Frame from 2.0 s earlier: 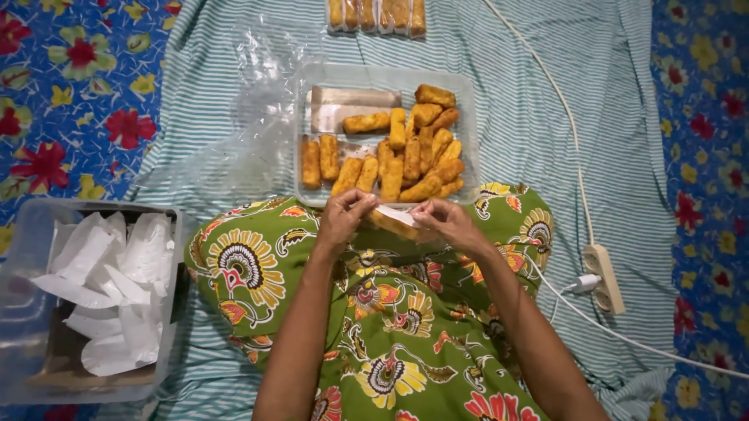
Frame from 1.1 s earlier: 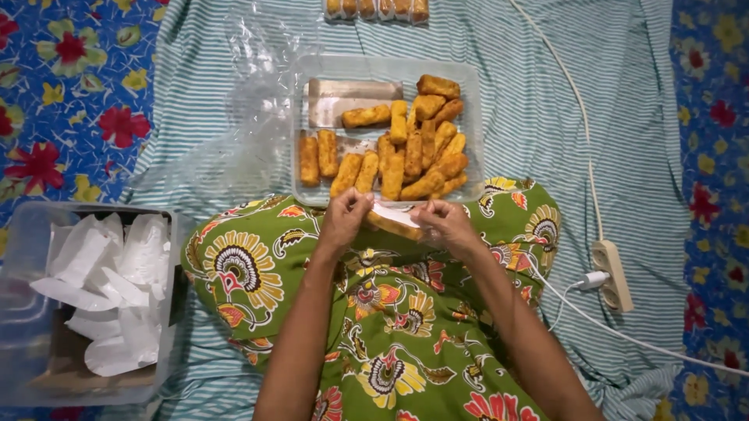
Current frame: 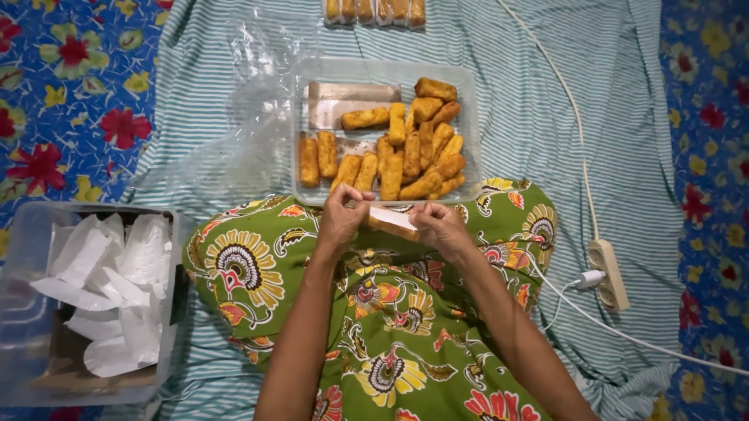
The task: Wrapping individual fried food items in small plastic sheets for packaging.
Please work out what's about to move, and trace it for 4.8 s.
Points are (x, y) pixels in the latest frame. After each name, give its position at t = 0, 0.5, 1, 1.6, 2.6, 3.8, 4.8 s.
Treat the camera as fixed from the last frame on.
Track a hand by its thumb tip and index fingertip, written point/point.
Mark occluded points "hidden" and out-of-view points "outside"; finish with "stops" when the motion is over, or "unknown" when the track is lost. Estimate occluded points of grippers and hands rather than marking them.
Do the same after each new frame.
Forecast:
fried roll in clear plastic wrapper with white paper: (394, 222) (398, 220) (398, 215) (391, 211) (398, 220) (432, 181) (456, 211)
left hand: (370, 208)/(361, 205) (363, 204)/(367, 191) (393, 230)/(395, 192) (390, 224)/(386, 194) (388, 223)/(386, 191) (385, 204)/(387, 187) (356, 197)/(357, 194)
right hand: (414, 217)/(427, 222) (419, 216)/(419, 204) (423, 215)/(420, 204) (421, 219)/(414, 207) (404, 190)/(377, 203) (456, 168)/(432, 165) (478, 204)/(459, 190)

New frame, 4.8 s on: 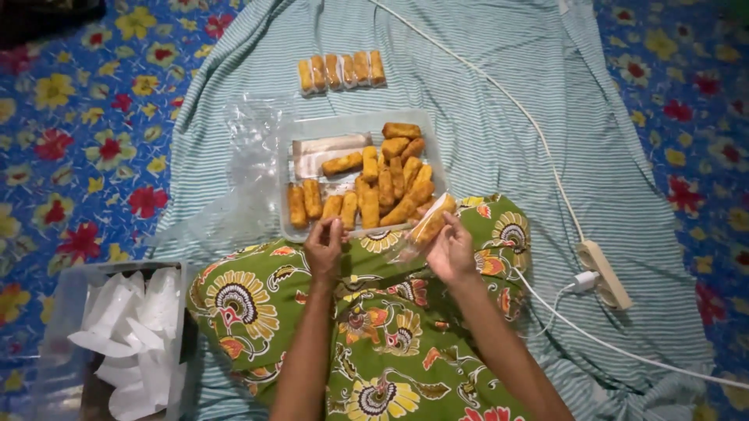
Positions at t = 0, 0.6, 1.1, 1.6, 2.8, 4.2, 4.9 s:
fried roll in clear plastic wrapper with white paper: (431, 222) (436, 234) (439, 240) (438, 243) (401, 197) (373, 237) (379, 233)
left hand: (338, 223)/(340, 220) (361, 227)/(365, 221) (383, 235)/(387, 229) (380, 233)/(384, 227) (338, 184)/(338, 176) (351, 204)/(361, 207) (359, 208)/(364, 206)
right hand: (448, 212)/(430, 202) (453, 223)/(435, 220) (455, 226)/(434, 222) (450, 230)/(432, 227) (416, 187)/(397, 185) (368, 252)/(370, 208) (371, 247)/(371, 210)

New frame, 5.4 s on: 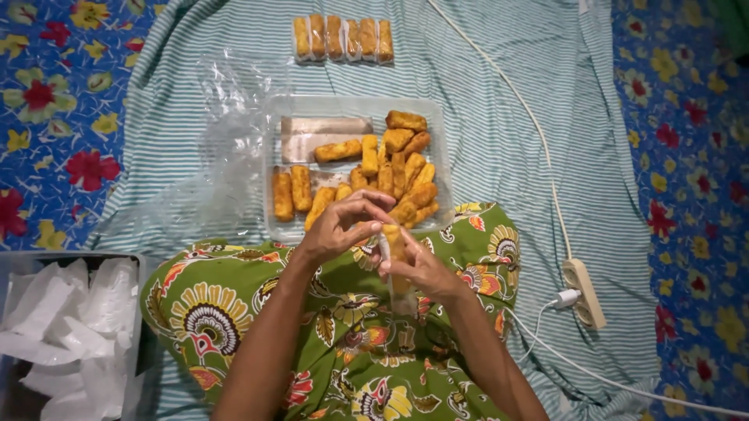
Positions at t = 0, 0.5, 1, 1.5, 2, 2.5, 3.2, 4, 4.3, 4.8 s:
fried roll in clear plastic wrapper with white paper: (396, 256) (397, 259) (397, 263) (398, 256) (400, 255) (399, 254) (397, 260) (393, 266) (394, 270) (392, 275)
left hand: (379, 226)/(387, 220) (378, 233)/(377, 232) (380, 237)/(389, 227) (382, 231)/(383, 225) (383, 230)/(387, 223) (382, 231)/(377, 226) (366, 210)/(373, 212) (378, 239)/(380, 236) (379, 243)/(381, 242) (379, 249)/(385, 247)
right hand: (383, 267)/(381, 221) (387, 271)/(382, 232) (384, 269)/(380, 229) (386, 265)/(381, 225) (389, 264)/(382, 226) (390, 264)/(382, 229) (392, 273)/(386, 233) (388, 284)/(370, 243) (387, 286)/(370, 252) (390, 289)/(371, 268)

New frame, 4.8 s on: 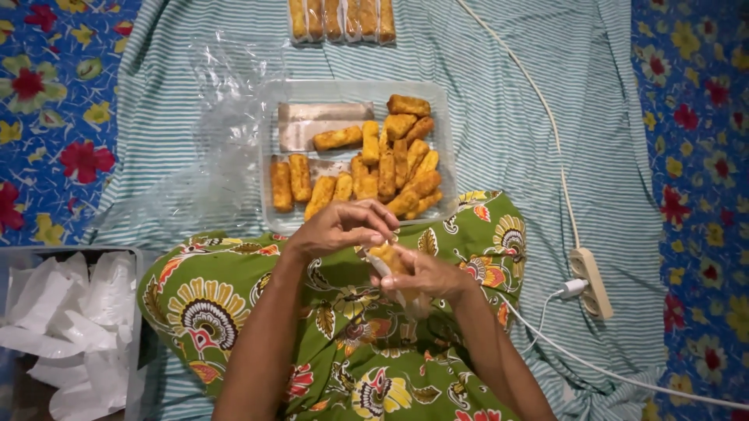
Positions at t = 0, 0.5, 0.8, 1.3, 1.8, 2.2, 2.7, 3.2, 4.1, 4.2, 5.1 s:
fried roll in clear plastic wrapper with white paper: (392, 269) (392, 270) (390, 274) (390, 267) (395, 256) (395, 251) (397, 252) (397, 254) (402, 233) (414, 216) (437, 195)
left hand: (378, 242)/(384, 240) (379, 247)/(384, 242) (379, 249)/(381, 245) (380, 241)/(380, 238) (365, 209)/(371, 209) (379, 240)/(386, 218) (377, 232)/(376, 222) (380, 244)/(383, 226) (375, 218)/(369, 200) (373, 213)/(367, 198) (389, 233)/(386, 210)
right hand: (390, 282)/(370, 261) (388, 285)/(370, 263) (385, 287)/(366, 269) (382, 282)/(369, 264) (386, 271)/(374, 234) (383, 266)/(381, 215) (384, 265)/(381, 221) (390, 271)/(388, 226) (395, 235)/(395, 205) (410, 220)/(406, 194) (434, 213)/(445, 181)

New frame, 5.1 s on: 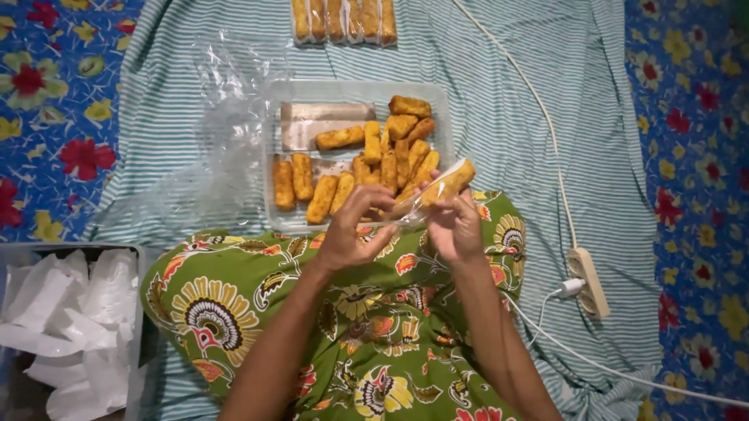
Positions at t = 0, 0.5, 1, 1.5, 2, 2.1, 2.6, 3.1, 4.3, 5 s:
fried roll in clear plastic wrapper with white paper: (445, 187) (431, 192) (428, 194) (442, 191) (452, 190) (452, 190) (444, 190) (434, 188) (446, 188) (445, 191)
left hand: (397, 225)/(394, 201) (401, 221)/(392, 198) (397, 218)/(394, 199) (401, 224)/(397, 199) (394, 223)/(390, 196) (399, 221)/(389, 197) (415, 222)/(408, 211) (402, 217)/(404, 215) (412, 224)/(417, 204) (408, 211)/(409, 213)
right hand: (441, 206)/(452, 174) (422, 209)/(434, 177) (421, 213)/(435, 182) (432, 206)/(450, 175) (441, 202)/(463, 179) (443, 202)/(465, 179) (434, 202)/(454, 182) (418, 212)/(449, 175) (415, 214)/(465, 170) (410, 214)/(462, 175)

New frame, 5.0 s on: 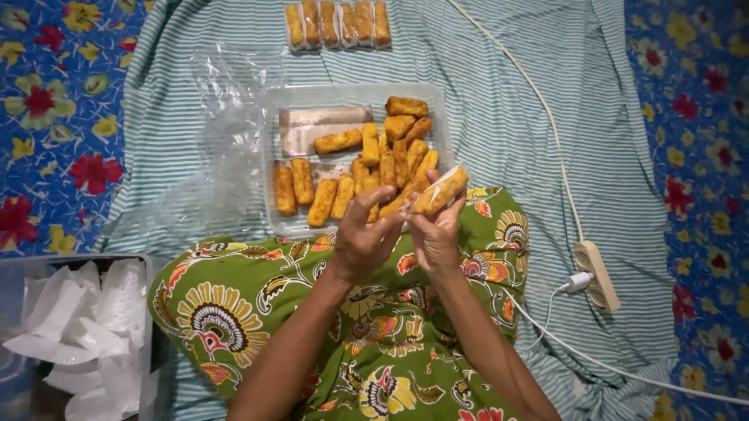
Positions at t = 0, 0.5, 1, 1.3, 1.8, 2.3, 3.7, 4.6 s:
fried roll in clear plastic wrapper with white paper: (439, 192) (433, 192) (443, 191) (443, 191) (454, 190) (438, 195) (441, 199) (454, 194)
left hand: (402, 213)/(402, 215) (404, 213)/(404, 217) (397, 226)/(402, 226) (401, 222)/(398, 213) (395, 226)/(390, 232) (401, 228)/(397, 224) (396, 221)/(390, 207) (385, 226)/(398, 221)
right hand: (405, 216)/(457, 175) (405, 216)/(452, 179) (410, 213)/(462, 175) (411, 212)/(462, 172) (420, 210)/(474, 175) (403, 219)/(458, 179) (404, 218)/(466, 184) (417, 212)/(477, 180)

